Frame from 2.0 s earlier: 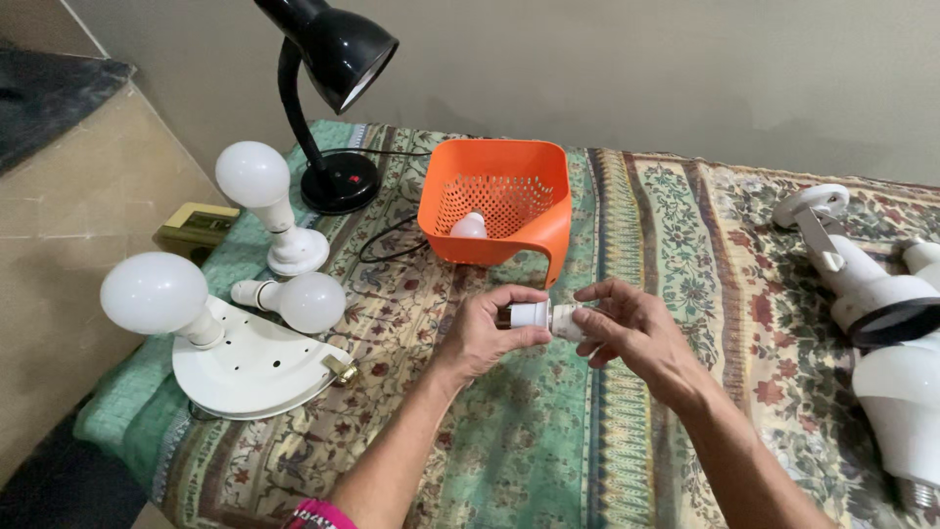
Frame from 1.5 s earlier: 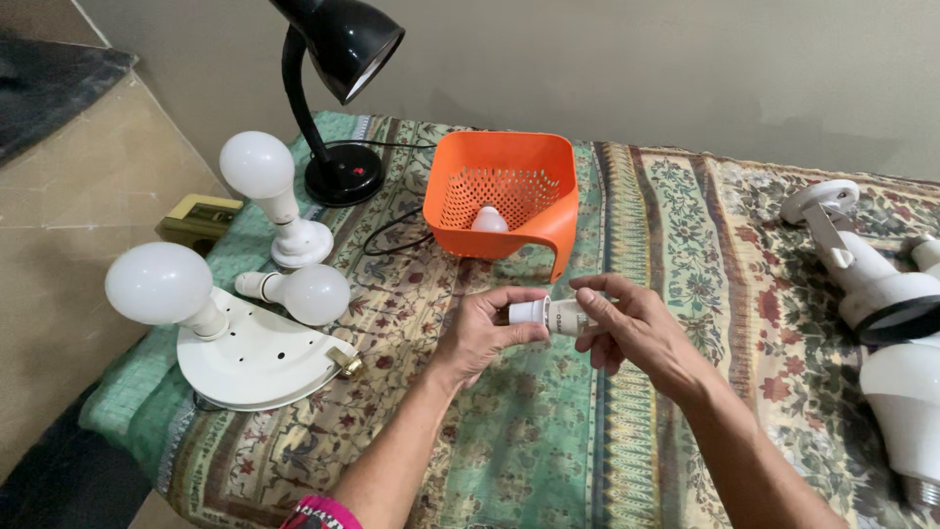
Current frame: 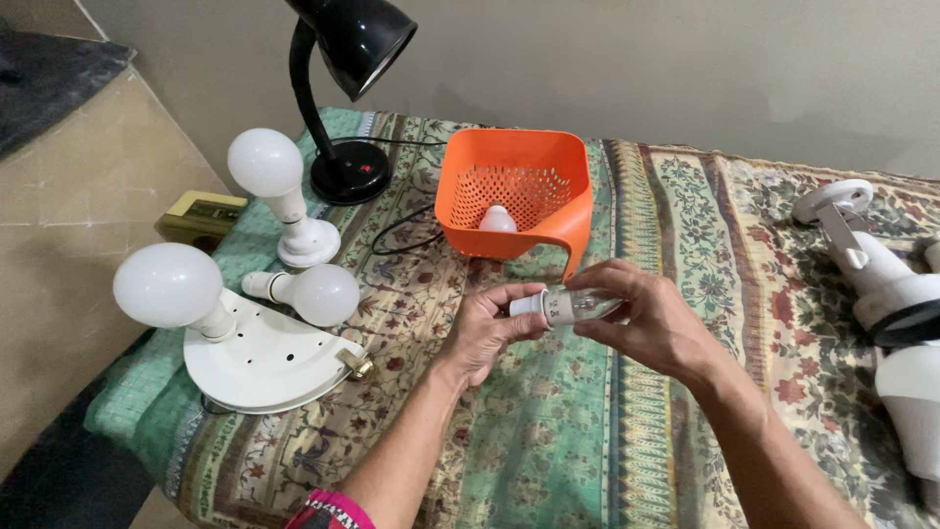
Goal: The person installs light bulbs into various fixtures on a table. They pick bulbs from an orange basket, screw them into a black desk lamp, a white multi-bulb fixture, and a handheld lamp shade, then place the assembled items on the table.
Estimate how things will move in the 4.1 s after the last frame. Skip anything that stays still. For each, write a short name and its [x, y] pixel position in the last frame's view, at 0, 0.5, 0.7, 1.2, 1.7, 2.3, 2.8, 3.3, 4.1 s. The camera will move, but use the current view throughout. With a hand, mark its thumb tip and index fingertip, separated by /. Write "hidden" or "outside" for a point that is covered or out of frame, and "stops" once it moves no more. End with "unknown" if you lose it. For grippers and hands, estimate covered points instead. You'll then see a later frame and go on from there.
clear candle bulb: [582, 306] [583, 305] [585, 305] [583, 306] [585, 307] [587, 310] [593, 317] [546, 320] [388, 253]
white plug-in bulb socket: [526, 307] [527, 305] [528, 306] [528, 307] [532, 305] [534, 307] [538, 310] [493, 319] [385, 220]
left hand: [540, 320]/[544, 289] [542, 318]/[546, 289] [541, 319]/[545, 288] [542, 319]/[546, 288] [546, 318]/[549, 287] [547, 317]/[553, 293] [549, 313]/[558, 294] [511, 333]/[502, 291] [350, 319]/[346, 293]
right hand: [573, 330]/[568, 281] [578, 325]/[575, 288] [574, 328]/[576, 275] [574, 336]/[573, 274] [581, 333]/[574, 282] [581, 333]/[575, 294] [584, 342]/[572, 294] [547, 332]/[531, 302] [396, 241]/[401, 237]

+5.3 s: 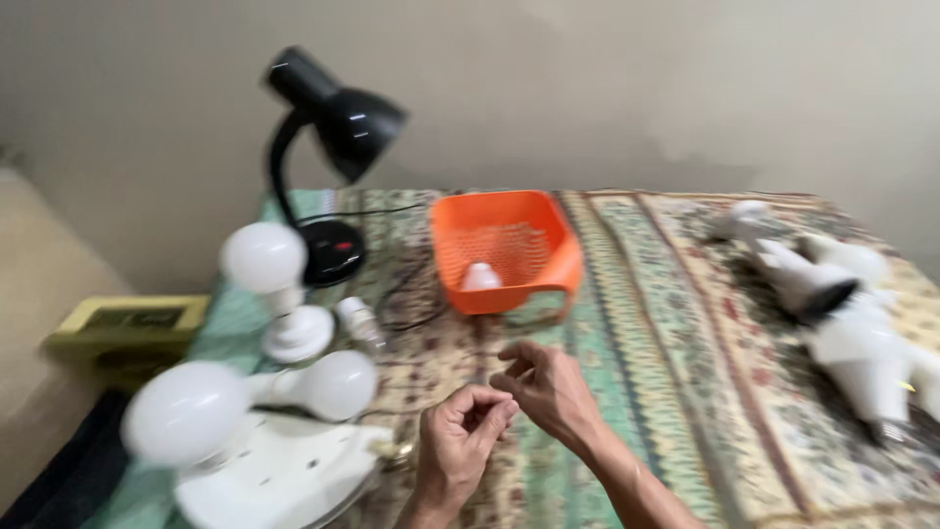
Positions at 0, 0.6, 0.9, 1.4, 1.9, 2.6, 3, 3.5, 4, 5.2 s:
white spotlight fixture with black rim: [793, 275] [793, 275] [793, 275] [803, 264] [825, 222] [750, 352] [604, 384] [550, 385] [550, 349] [554, 304]
white LED bulb: [480, 278] [480, 278] [480, 278] [480, 278] [480, 278] [480, 278] [480, 278] [480, 278] [555, 266] [585, 172]
orange plastic basket: [504, 250] [504, 250] [504, 250] [504, 250] [504, 250] [504, 250] [504, 250] [515, 243] [568, 239] [568, 239]
left hand: [511, 406]/[509, 405] [669, 394]/[668, 399] [667, 404]/[664, 397] [663, 398]/[657, 382] [668, 384]/[657, 370] [734, 365]/[672, 299] [603, 391]/[554, 321] [556, 383]/[508, 323] [567, 355]/[483, 288] [582, 342]/[499, 267]
right hand: [499, 381]/[508, 357] [872, 306]/[867, 284] [856, 292]/[824, 262] [816, 284]/[794, 260] [823, 211]/[808, 199] [727, 302]/[682, 287] [550, 279]/[535, 233] [534, 288]/[538, 284] [564, 269]/[562, 240] [592, 198]/[576, 144]

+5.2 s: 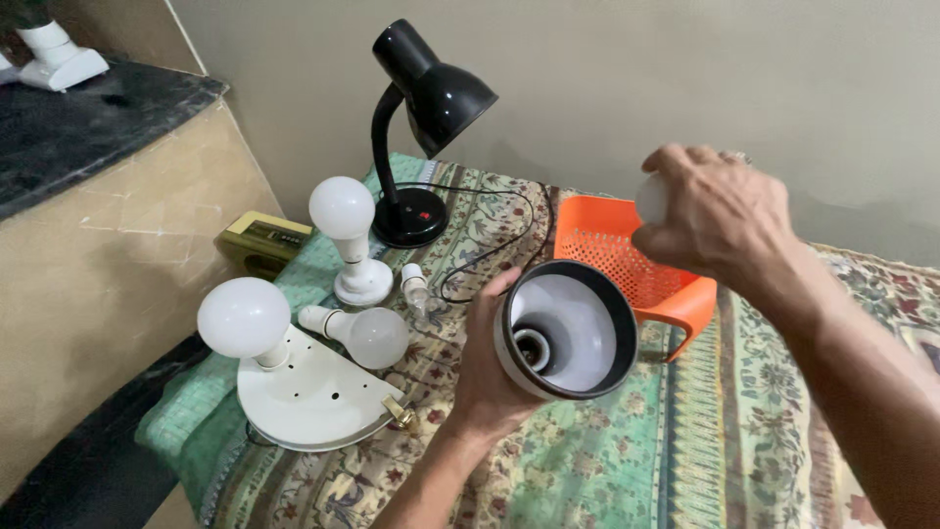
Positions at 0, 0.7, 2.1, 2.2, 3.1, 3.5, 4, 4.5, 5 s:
white spotlight fixture with black rim: [558, 332] [637, 382] [596, 431] [601, 437] [615, 434] [601, 421] [598, 421] stops
white LED bulb: [656, 200] [711, 385] [605, 463] [611, 465] [625, 465] [609, 426] [604, 439] [597, 422] [607, 430]
left hand: [587, 382]/[519, 277] [676, 417]/[619, 315] [631, 493]/[599, 361] [646, 503]/[607, 365] [670, 491]/[616, 368] [662, 480]/[593, 358] [655, 472]/[589, 356] [656, 480]/[589, 355] [653, 465]/[591, 354]
right hand: [657, 230]/[659, 167] [733, 424]/[655, 341] [639, 503]/[625, 433] [641, 504]/[618, 424] [662, 460]/[616, 409] [643, 440]/[636, 384] [627, 464]/[618, 398] [635, 428]/[606, 400] [612, 443]/[595, 384]

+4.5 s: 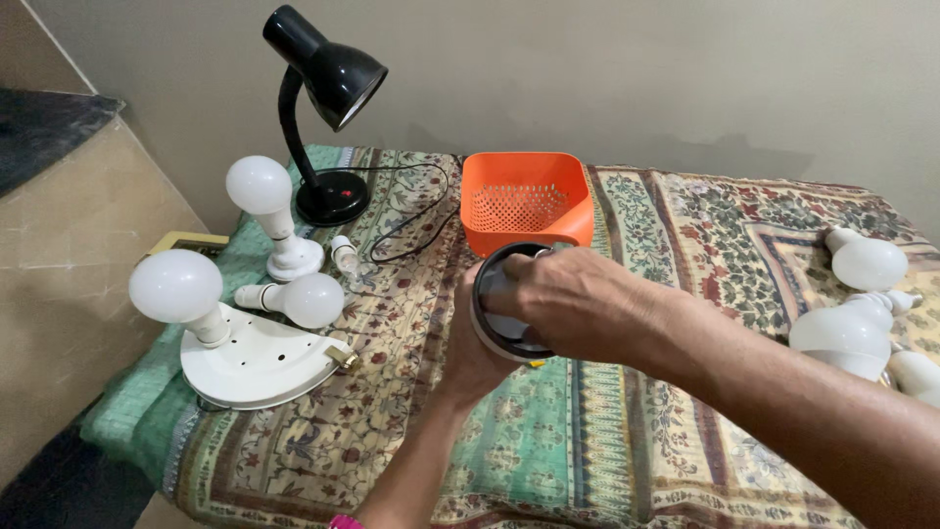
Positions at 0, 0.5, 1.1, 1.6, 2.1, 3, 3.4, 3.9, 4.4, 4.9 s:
left hand: [560, 344]/[496, 261] [556, 333]/[498, 260] [555, 333]/[500, 263] [559, 345]/[504, 267] [558, 346]/[500, 265] [555, 335]/[498, 258] [551, 333]/[497, 261] [551, 329]/[501, 263] [546, 325]/[501, 262] [556, 344]/[498, 261]
right hand: [538, 308]/[515, 295] [517, 316]/[498, 275] [519, 312]/[530, 283] [524, 332]/[494, 284] [535, 322]/[493, 283] [534, 323]/[494, 276] [529, 318]/[486, 279] [527, 307]/[508, 274] [522, 309]/[502, 279] [536, 310]/[509, 278]

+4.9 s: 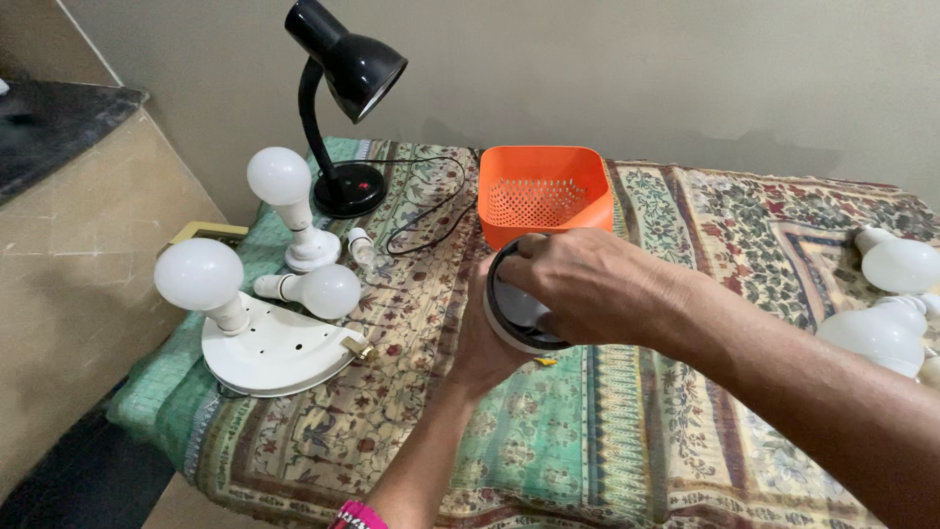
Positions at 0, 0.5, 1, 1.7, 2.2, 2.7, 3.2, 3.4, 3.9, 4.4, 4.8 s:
white spotlight fixture with black rim: [520, 297] [499, 281] [471, 272] [473, 297] [507, 328] [486, 283] [470, 286] [471, 287] [458, 313] [456, 316] [452, 318]
white LED bulb: [521, 300] [507, 275] [475, 278] [493, 294] [504, 301] [513, 306] hidden hidden hidden hidden hidden
left hand: [568, 338]/[511, 254] [546, 310]/[487, 235] [520, 300]/[461, 228] [497, 307]/[475, 249] [501, 321]/[513, 294] [476, 270]/[497, 250] [440, 292]/[479, 248] [439, 297]/[480, 261] [429, 324]/[467, 285] [412, 338]/[461, 288] [413, 343]/[445, 292]
right hand: [549, 303]/[522, 270] [531, 295]/[536, 254] [509, 280]/[489, 256] [500, 308]/[483, 264] [598, 330]/[594, 301] [531, 312]/[518, 265] [513, 299]/[495, 268] [515, 298]/[494, 272] [509, 315]/[492, 287] [540, 314]/[530, 291] [557, 245]/[556, 236]

